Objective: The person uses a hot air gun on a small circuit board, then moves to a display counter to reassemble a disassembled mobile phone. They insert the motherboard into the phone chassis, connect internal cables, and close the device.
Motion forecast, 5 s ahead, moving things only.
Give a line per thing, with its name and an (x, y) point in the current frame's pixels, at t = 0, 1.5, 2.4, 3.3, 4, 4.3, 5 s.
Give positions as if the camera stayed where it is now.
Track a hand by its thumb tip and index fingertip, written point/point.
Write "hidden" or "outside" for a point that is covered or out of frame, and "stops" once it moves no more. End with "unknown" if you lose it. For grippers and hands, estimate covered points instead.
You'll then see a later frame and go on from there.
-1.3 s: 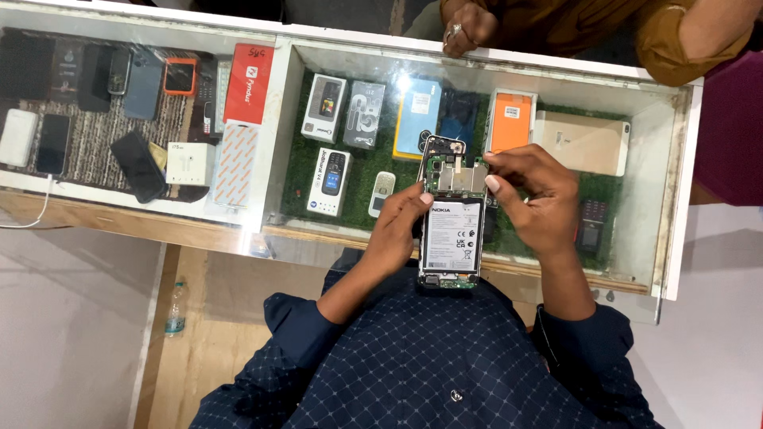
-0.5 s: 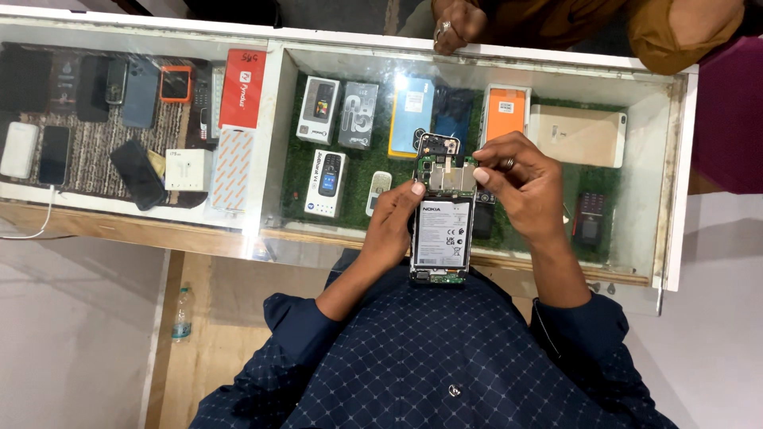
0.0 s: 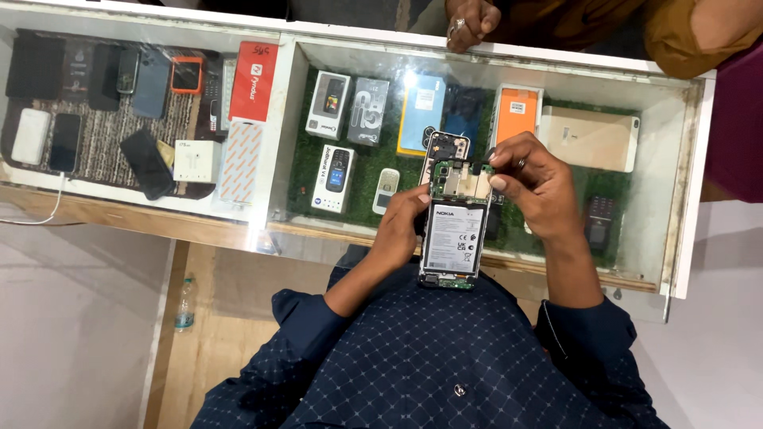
green motherboard with metal shields: (463, 181) (482, 200) (476, 198) (466, 187) stops
left hand: (425, 202)/(433, 194) (464, 197)/(463, 211) (459, 195)/(446, 215) (432, 186)/(436, 208) (431, 186)/(447, 193) (429, 187)/(447, 193) (434, 186)/(440, 204)
right hand: (491, 179)/(497, 167) (480, 187)/(468, 173) (470, 187)/(462, 178) (505, 181)/(503, 171) (494, 173)/(488, 174) (485, 177)/(487, 174) (492, 182)/(495, 176)

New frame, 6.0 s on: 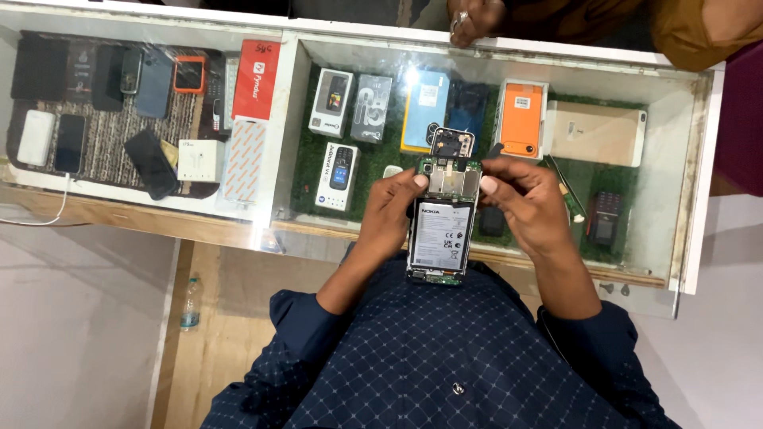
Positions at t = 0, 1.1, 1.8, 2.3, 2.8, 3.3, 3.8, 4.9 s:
open Nokia phone chassis with battery: (442, 223) (442, 226) (444, 232) (443, 232) (442, 230) (441, 228) (442, 223) (473, 216)
green motherboard with metal shields: (451, 180) (449, 188) (450, 197) (450, 196) (451, 192) (448, 188) (448, 181) (487, 174)
left hand: (422, 178)/(439, 193) (428, 182)/(443, 195) (436, 186)/(427, 213) (441, 193)/(444, 204) (439, 189)/(440, 202) (446, 191)/(448, 193) (410, 162)/(410, 209) (457, 242)/(462, 229)
right hand: (488, 181)/(480, 166) (472, 191)/(473, 188) (460, 181)/(455, 175) (463, 186)/(456, 175) (466, 187)/(458, 172) (485, 179)/(471, 176) (474, 177)/(466, 180) (559, 214)/(553, 172)

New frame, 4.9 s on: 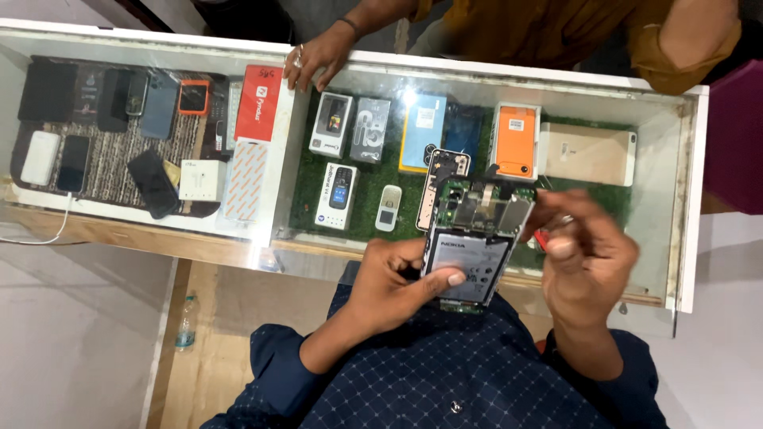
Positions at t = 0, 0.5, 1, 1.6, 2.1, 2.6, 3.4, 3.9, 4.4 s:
open Nokia phone chassis with battery: (472, 249) (470, 256) (463, 245) (452, 225) (461, 228) (467, 230) (461, 235) (454, 238) (453, 233)
green motherboard with metal shields: (485, 209) (484, 214) (478, 199) (460, 187) (472, 191) (485, 192) (473, 204) (464, 204) (465, 197)
left hand: (457, 275)/(462, 262) (456, 280)/(460, 268) (455, 260)/(460, 250) (444, 234)/(449, 231) (448, 239)/(451, 233) (453, 228)/(457, 204) (451, 220)/(456, 208) (445, 215)/(441, 223) (447, 213)/(452, 207)
right hand: (556, 249)/(550, 207) (524, 243)/(509, 206) (477, 203)/(473, 198) (494, 180)/(472, 188) (502, 203)/(488, 202) (520, 207)/(505, 211) (505, 220)/(494, 223) (497, 223)/(484, 211) (500, 214)/(486, 198)

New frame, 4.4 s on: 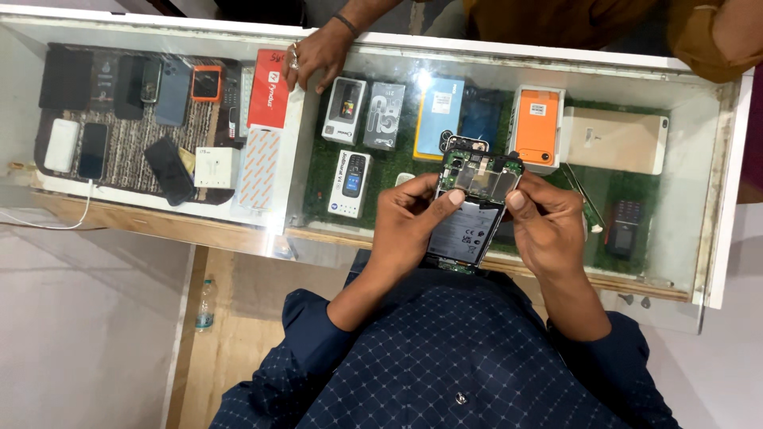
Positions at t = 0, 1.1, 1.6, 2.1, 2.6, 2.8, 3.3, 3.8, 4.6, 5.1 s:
right hand: (515, 196)/(501, 179) (502, 197)/(489, 187) (500, 201)/(490, 194) (499, 194)/(488, 188) (501, 193)/(490, 190) (503, 190)/(491, 187) (511, 191)/(497, 175) (499, 193)/(494, 176) (511, 187)/(503, 180) (509, 194)/(501, 183)

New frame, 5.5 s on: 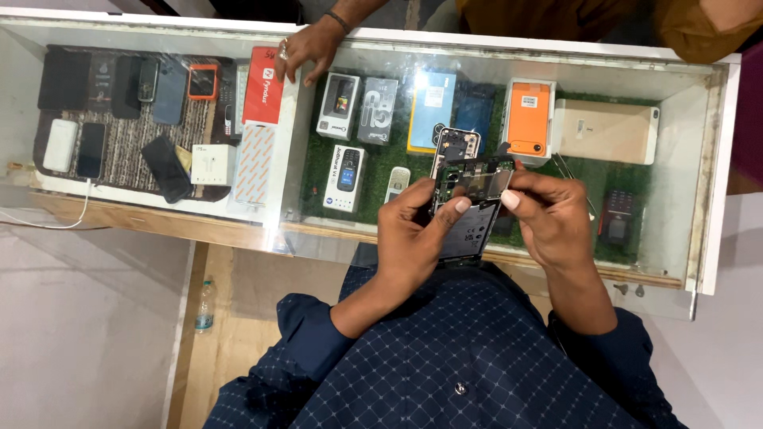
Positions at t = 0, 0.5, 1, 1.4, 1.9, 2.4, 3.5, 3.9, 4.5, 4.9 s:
open Nokia phone chassis with battery: (469, 218) (468, 219) (471, 220) (471, 220) (471, 220) (472, 219) (444, 226) (450, 239) (445, 234) (454, 230)
green motherboard with metal shields: (477, 182) (477, 185) (481, 187) (481, 186) (482, 186) (483, 186) (431, 184) (443, 194) (436, 192) (433, 186)
metal tweezers: (580, 189) (580, 189) (580, 189) (580, 189) (580, 189) (580, 189) (580, 189) (575, 182) (610, 171) (550, 190)
left hand: (466, 202)/(464, 195) (467, 204)/(465, 194) (466, 206)/(469, 197) (468, 206)/(469, 194) (468, 207)/(471, 195) (467, 205)/(470, 194) (426, 195)/(431, 187) (441, 200)/(457, 191) (444, 194)/(460, 187) (432, 181)/(464, 171)
right hand: (508, 196)/(502, 182) (509, 201)/(501, 186) (510, 205)/(503, 189) (513, 206)/(503, 182) (514, 207)/(503, 184) (513, 207)/(506, 189) (588, 188)/(593, 184) (580, 180)/(582, 178) (617, 163)/(621, 160) (598, 187)/(582, 178)

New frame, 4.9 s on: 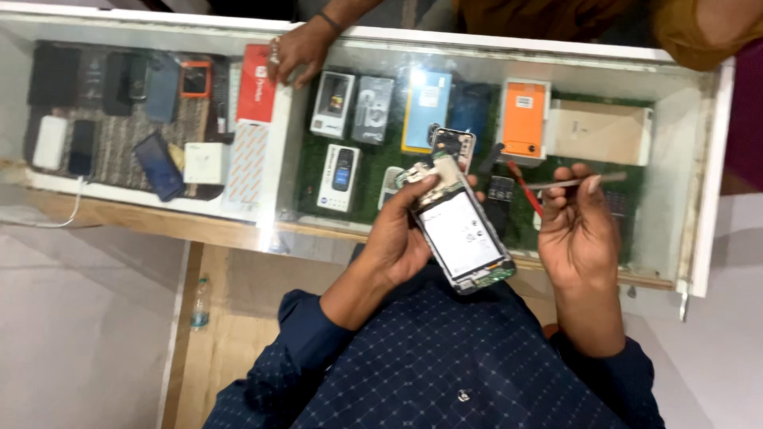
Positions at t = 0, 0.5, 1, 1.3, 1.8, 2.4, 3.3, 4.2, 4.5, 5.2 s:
metal tweezers: (576, 182) (548, 203) (538, 221) (536, 234) (534, 237) (531, 236) (524, 248) (525, 248) (528, 243) (525, 253)
left hand: (432, 176)/(464, 166) (443, 181)/(461, 167) (454, 181)/(470, 163) (456, 189)/(466, 163) (453, 192)/(468, 166) (454, 194)/(467, 166) (462, 197)/(470, 171) stops
right hand: (598, 181)/(581, 172) (542, 203)/(546, 190) (511, 212)/(525, 201) (508, 216)/(521, 208) (503, 218)/(515, 207) (500, 219)/(514, 211) (500, 223)/(509, 220) (498, 223)/(511, 220) (501, 218)/(510, 217) (497, 228)/(509, 225)

